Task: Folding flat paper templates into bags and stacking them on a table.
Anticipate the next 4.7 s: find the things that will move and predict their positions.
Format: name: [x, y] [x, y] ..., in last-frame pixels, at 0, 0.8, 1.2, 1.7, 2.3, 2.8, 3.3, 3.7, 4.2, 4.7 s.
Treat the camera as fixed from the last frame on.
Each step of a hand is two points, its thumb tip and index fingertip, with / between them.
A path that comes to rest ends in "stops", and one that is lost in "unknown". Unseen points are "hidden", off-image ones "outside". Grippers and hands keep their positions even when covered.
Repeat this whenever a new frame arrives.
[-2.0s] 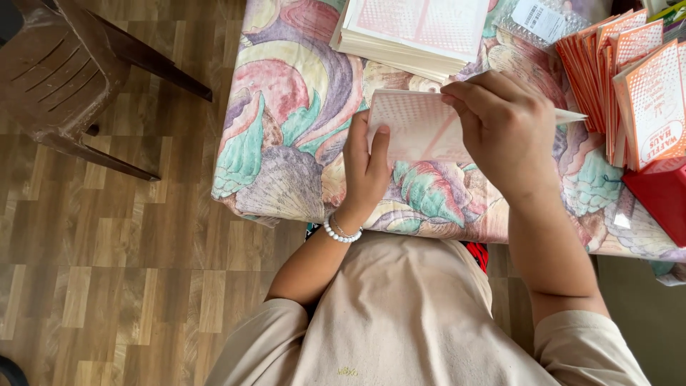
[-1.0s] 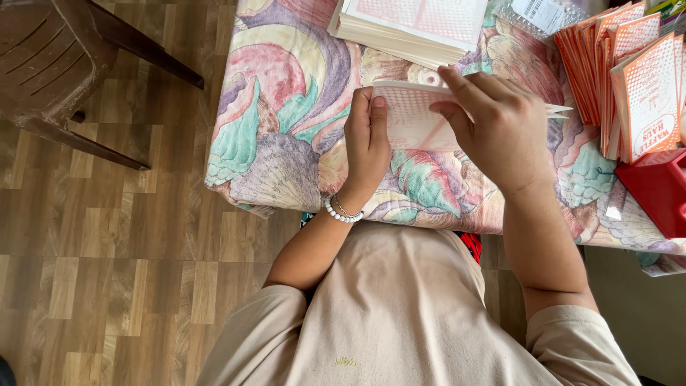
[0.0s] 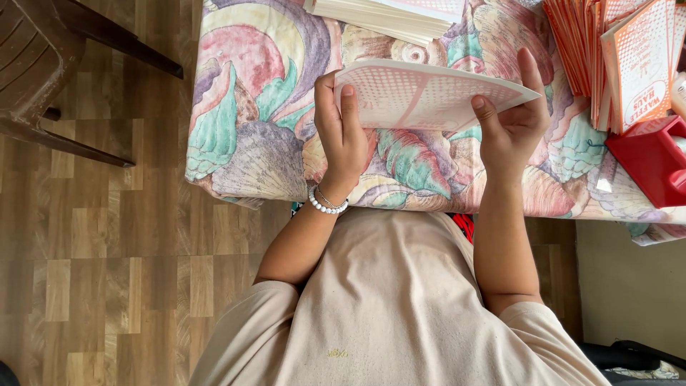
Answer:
orange and white printed paper bag template: [431, 99] [428, 106] [422, 118] [426, 143] [421, 137] stops
left hand: [343, 88]/[350, 82] [343, 92]/[351, 99] [344, 106]/[350, 120] [363, 84]/[369, 72] [361, 91]/[374, 83] [371, 92]/[362, 103] [367, 95]/[354, 109] [368, 95]/[358, 108] [367, 95]/[361, 107] [358, 108]/[348, 110]
right hand: [479, 96]/[524, 56] [489, 91]/[570, 49] [429, 72]/[429, 79] [420, 80]/[418, 81] [412, 85]/[406, 86] [411, 92]/[417, 98] [416, 97]/[402, 92] [399, 94]/[410, 99] [401, 96]/[406, 98] [401, 94]/[404, 94]

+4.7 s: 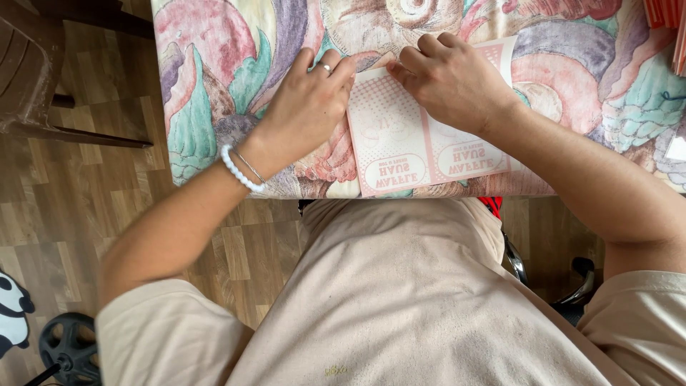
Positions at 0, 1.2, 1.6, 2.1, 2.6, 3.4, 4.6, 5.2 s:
orange and white printed paper bag template: [427, 122] [426, 123] [427, 122] [427, 122] [430, 122] [427, 121] [429, 132] [431, 142]
left hand: [346, 97]/[335, 100] [385, 98]/[404, 61] [395, 95]/[417, 59] [404, 94]/[412, 71] [411, 92]/[442, 55] [410, 85]/[450, 46] [421, 71]/[428, 55] [435, 89]/[436, 75]
right hand: [397, 73]/[403, 70] [441, 65]/[445, 75] [461, 58]/[463, 63] [465, 49]/[478, 58] [495, 52]/[494, 72] [482, 49]/[507, 56] [514, 119]/[533, 105] [499, 117]/[532, 83]

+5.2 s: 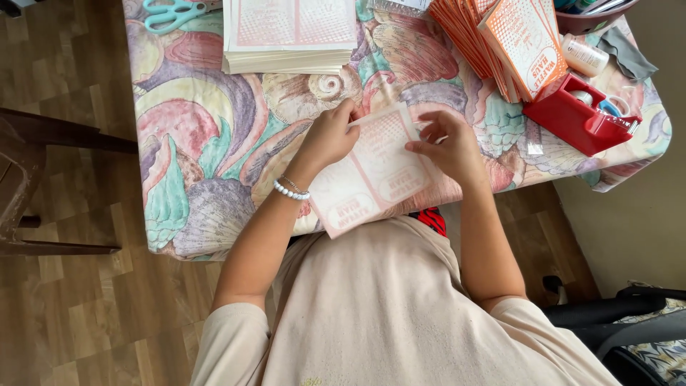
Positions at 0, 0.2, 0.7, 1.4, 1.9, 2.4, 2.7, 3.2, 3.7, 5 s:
orange and white printed paper bag template: [367, 172] [385, 126] [356, 102] [360, 110] [375, 121] [371, 169] [374, 169] [373, 157] stops
left hand: [358, 132]/[356, 123] [334, 107]/[330, 99] [300, 112]/[306, 100] [305, 118]/[325, 119] [306, 132]/[323, 142] [317, 157]/[313, 183] [324, 157]/[321, 181] [310, 146]/[308, 127] [311, 146]/[309, 123] [309, 148]/[304, 127]
right hand: [408, 143]/[423, 117] [457, 134]/[469, 64] [374, 114]/[390, 91] [375, 118]/[394, 87] [388, 129]/[403, 109] [320, 116]/[325, 82] [318, 107]/[321, 107] [312, 116]/[314, 115] [317, 116]/[314, 116] [320, 123]/[323, 126]

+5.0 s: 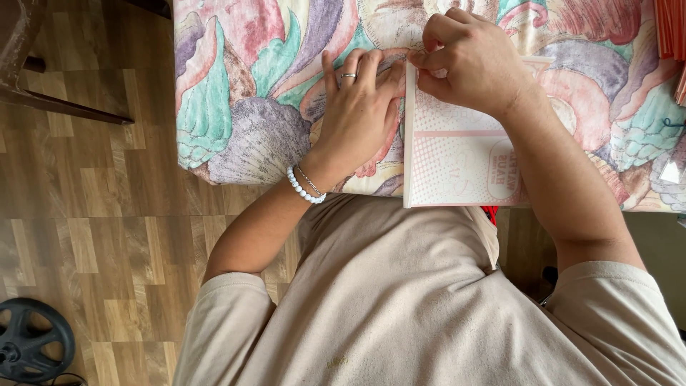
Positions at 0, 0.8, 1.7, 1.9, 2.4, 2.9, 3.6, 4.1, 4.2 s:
left hand: [396, 97]/[400, 67] [403, 104]/[417, 67] [406, 83]/[423, 51] [404, 86]/[419, 55] [406, 86]/[423, 51] [407, 82]/[424, 53] [410, 86]/[430, 51] [418, 75]/[417, 74] [411, 78]/[431, 58]
right hand: [419, 64]/[421, 68] [426, 56]/[441, 61] [450, 50]/[468, 72] [451, 49]/[468, 74] [449, 47]/[450, 55] [453, 50]/[464, 68] [487, 46]/[493, 66] [498, 60]/[496, 78] [480, 46]/[473, 42]

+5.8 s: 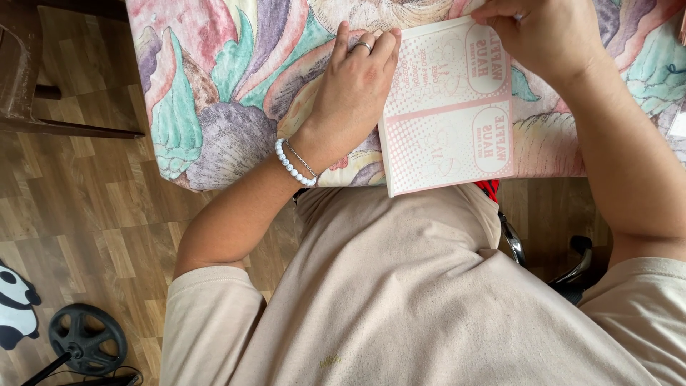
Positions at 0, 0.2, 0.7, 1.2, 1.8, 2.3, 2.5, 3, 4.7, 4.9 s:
left hand: [378, 66]/[398, 27] [377, 71]/[398, 31] [377, 56]/[397, 33] [384, 64]/[412, 30] [400, 61]/[401, 58] [401, 68]/[423, 26] [397, 63]/[425, 21] [398, 61]/[421, 32] [400, 50]/[435, 20] [388, 33]/[429, 10]

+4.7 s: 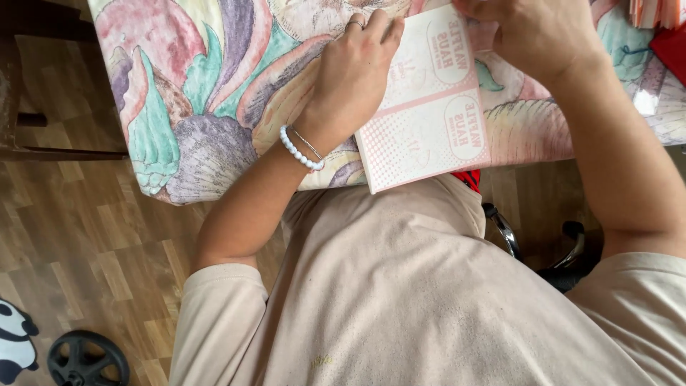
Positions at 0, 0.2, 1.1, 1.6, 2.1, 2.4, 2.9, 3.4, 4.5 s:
orange and white printed paper bag template: [413, 102] [411, 101] [433, 93] [426, 116] [412, 168] [398, 194] [408, 172] [400, 200] [380, 197]
left hand: [365, 51]/[395, 20] [353, 36]/[389, 11] [324, 117]/[339, 92] [330, 129]/[334, 114] [316, 124]/[318, 129] [329, 135]/[328, 150] [317, 166]/[322, 77] [363, 180]/[354, 165] [349, 177]/[351, 159]
right hand: [506, 14]/[461, 4] [497, 25]/[511, 26] [472, 79]/[485, 78] [466, 107]/[481, 109] [480, 140]/[483, 125] [531, 178]/[521, 127] [409, 161]/[445, 56] [410, 193]/[442, 133] [413, 176]/[424, 164]

